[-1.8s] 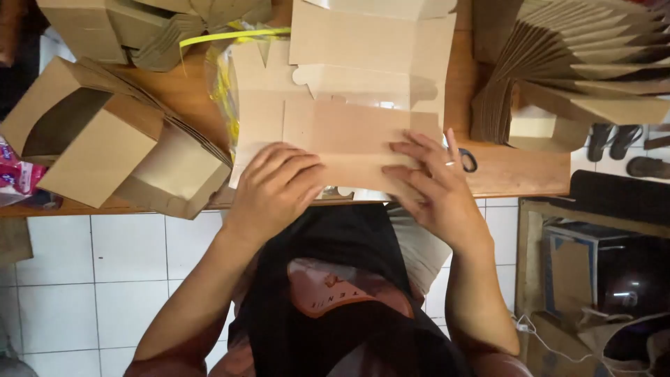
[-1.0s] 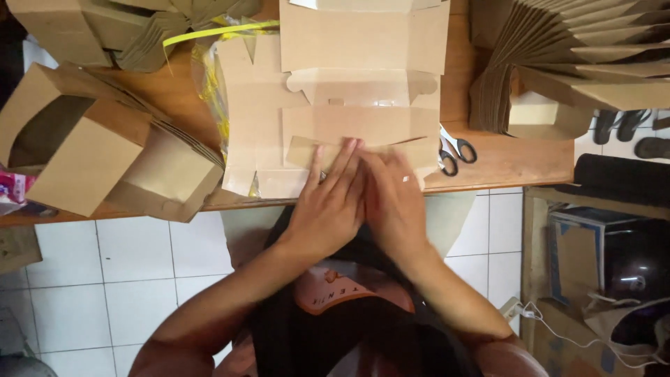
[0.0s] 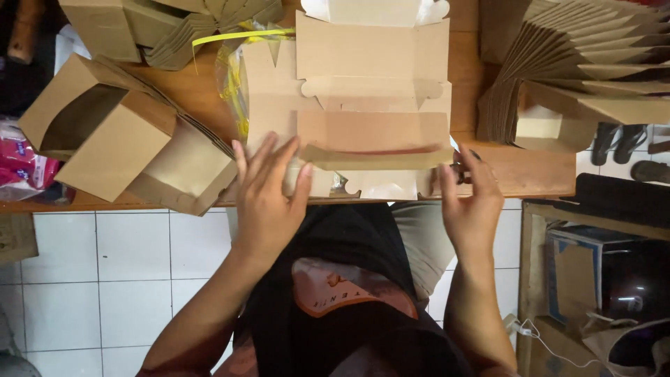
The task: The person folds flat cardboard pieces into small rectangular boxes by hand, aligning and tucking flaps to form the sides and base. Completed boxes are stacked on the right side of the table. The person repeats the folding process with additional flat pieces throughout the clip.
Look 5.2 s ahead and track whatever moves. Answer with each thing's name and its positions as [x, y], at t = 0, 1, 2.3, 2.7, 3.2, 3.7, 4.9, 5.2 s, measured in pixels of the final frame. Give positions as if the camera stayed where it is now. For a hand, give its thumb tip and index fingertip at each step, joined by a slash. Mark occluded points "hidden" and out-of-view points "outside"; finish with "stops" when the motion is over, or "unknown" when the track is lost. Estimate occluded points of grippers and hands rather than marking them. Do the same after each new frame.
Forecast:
brown cardboard clamshell box: [374, 92] [375, 99] [388, 112] [398, 102] [411, 82] [403, 89] [379, 100] [379, 105]
left hand: [311, 170]/[299, 140] [360, 177]/[339, 137] [428, 123]/[410, 99] [428, 118]/[432, 115] [430, 143]/[436, 109] [422, 153]/[427, 117] [398, 137]/[395, 141] [410, 147]/[403, 140]
right hand: [444, 168]/[461, 145] [396, 182]/[429, 141] [407, 161]/[419, 140] [425, 158]/[435, 139] [456, 139]/[476, 140] [433, 136]/[463, 132] [477, 126]/[458, 127] [431, 146]/[449, 107]

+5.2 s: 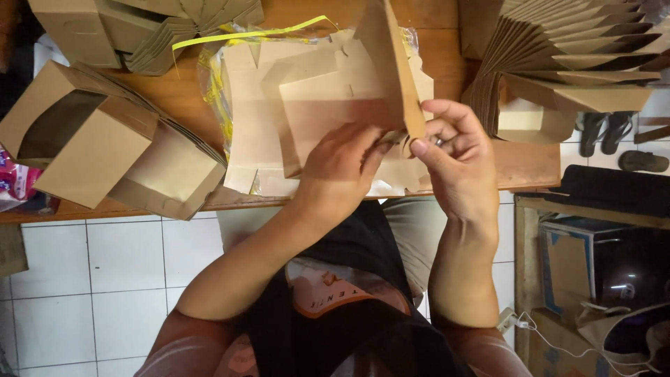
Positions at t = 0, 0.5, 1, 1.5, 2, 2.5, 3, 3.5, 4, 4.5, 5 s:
brown cardboard clamshell box: [361, 105] [363, 104] [359, 105] [359, 104] [367, 119] [346, 105] [330, 82] [340, 92] [331, 93] [377, 75] [407, 87]
left hand: [393, 145]/[387, 139] [388, 143]/[378, 134] [385, 147]/[378, 138] [381, 150]/[396, 148] [406, 183]/[408, 187] [394, 130]/[393, 108] [369, 76]/[367, 91] [377, 121]/[378, 130] [374, 120]/[373, 119] [376, 128]/[377, 112] [374, 140]/[374, 129]
right hand: [414, 144]/[431, 105] [410, 133]/[425, 108] [402, 138]/[423, 115] [405, 144]/[415, 142] [418, 113]/[460, 60] [395, 124]/[416, 97] [412, 148]/[404, 109] [396, 130]/[411, 132] [387, 127]/[414, 121] [385, 150]/[381, 139] [408, 136]/[463, 106]

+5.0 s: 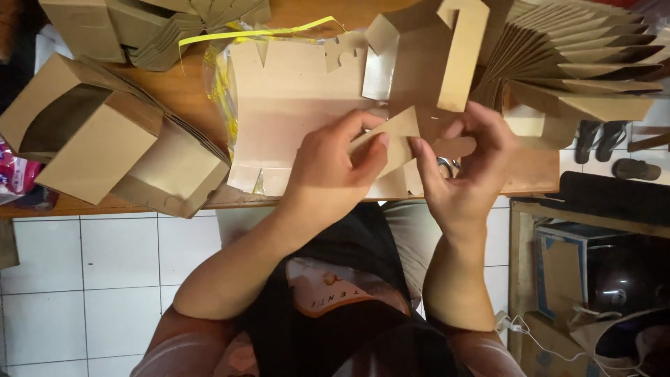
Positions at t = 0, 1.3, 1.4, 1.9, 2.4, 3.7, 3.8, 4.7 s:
brown cardboard clamshell box: [417, 89] [385, 112] [386, 114] [393, 109] [384, 120] [399, 141] [413, 137] [387, 123]
left hand: [382, 141]/[381, 130] [395, 138]/[388, 148] [396, 141]/[393, 146] [402, 147]/[395, 138] [414, 168]/[412, 176] [354, 138]/[331, 93] [346, 139]/[317, 79] [398, 159]/[392, 141]
right hand: [415, 138]/[472, 109] [411, 161]/[405, 148] [415, 161]/[405, 147] [425, 162]/[414, 149] [424, 183]/[459, 139] [446, 175]/[472, 134] [494, 168]/[521, 118] [408, 176]/[440, 148]

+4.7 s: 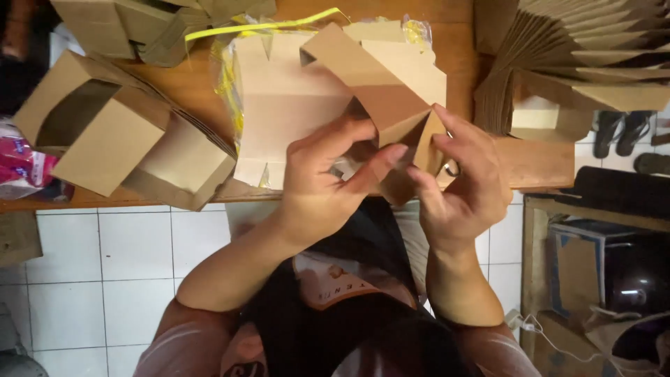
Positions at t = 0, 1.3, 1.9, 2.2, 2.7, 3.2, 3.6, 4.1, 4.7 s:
brown cardboard clamshell box: [387, 115] [366, 100] [356, 102] [354, 102] [346, 128] [345, 122] [415, 121] [386, 118] [404, 112]
left hand: [398, 152]/[392, 134] [414, 131]/[410, 121] [416, 136]/[410, 127] [411, 131]/[410, 125] [412, 135]/[405, 122] [423, 142]/[410, 115] [419, 168]/[435, 128] [321, 112]/[317, 89] [363, 126]/[354, 102]
right hand: [409, 169]/[442, 141] [432, 125]/[430, 116] [424, 129]/[434, 124] [428, 130]/[435, 121] [423, 133]/[438, 119] [416, 137]/[415, 111] [483, 100]/[481, 109] [449, 79]/[470, 50] [403, 111]/[414, 108]

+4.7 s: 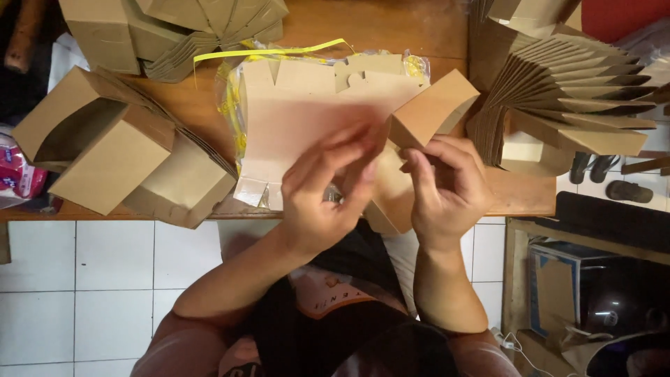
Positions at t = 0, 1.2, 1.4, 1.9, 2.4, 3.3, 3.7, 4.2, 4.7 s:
brown cardboard clamshell box: [414, 147] [405, 147] [406, 148] [412, 146] [390, 169] [381, 176] [386, 178] [374, 177] [371, 177]
left hand: [379, 162]/[371, 139] [377, 166]/[374, 154] [379, 165]/[377, 159] [385, 165]/[377, 159] [377, 163]/[375, 134] [316, 147]/[314, 92] [341, 127]/[326, 93] [331, 146]/[337, 106] [338, 150]/[346, 117]
right hand: [412, 146]/[422, 144] [391, 161]/[401, 159] [396, 166]/[408, 160] [400, 153]/[406, 149] [379, 158]/[387, 166] [443, 160]/[464, 132] [433, 157]/[441, 119] [416, 149]/[413, 119] [392, 157]/[397, 119]

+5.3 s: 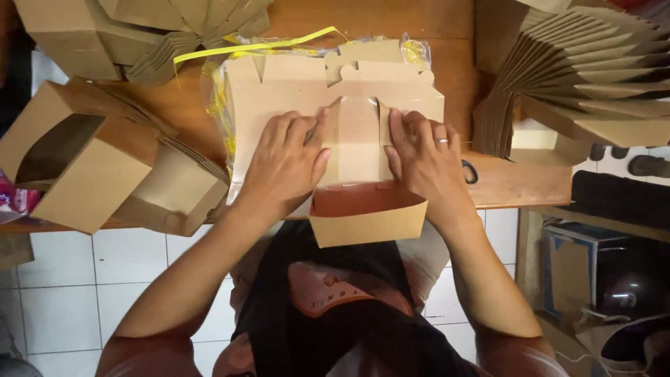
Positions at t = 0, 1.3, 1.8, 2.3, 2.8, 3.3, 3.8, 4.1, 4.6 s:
brown cardboard clamshell box: [363, 176] [369, 191] [377, 189] [377, 140] [605, 215] [634, 178] [596, 132] [590, 128] [581, 125]
left hand: [329, 152]/[326, 116] [338, 157]/[343, 121] [289, 181]/[331, 165] [335, 174]/[308, 168] [529, 255]/[560, 188] [577, 200]/[571, 124] [531, 143]/[548, 88] [523, 145]/[542, 94] [517, 146]/[542, 94]
right hand: [384, 150]/[389, 115] [389, 152]/[407, 100] [426, 199]/[432, 193] [412, 175]/[422, 154] [618, 223]/[637, 228] outside [640, 154]/[650, 124] [625, 161]/[644, 119] [604, 137]/[596, 139]

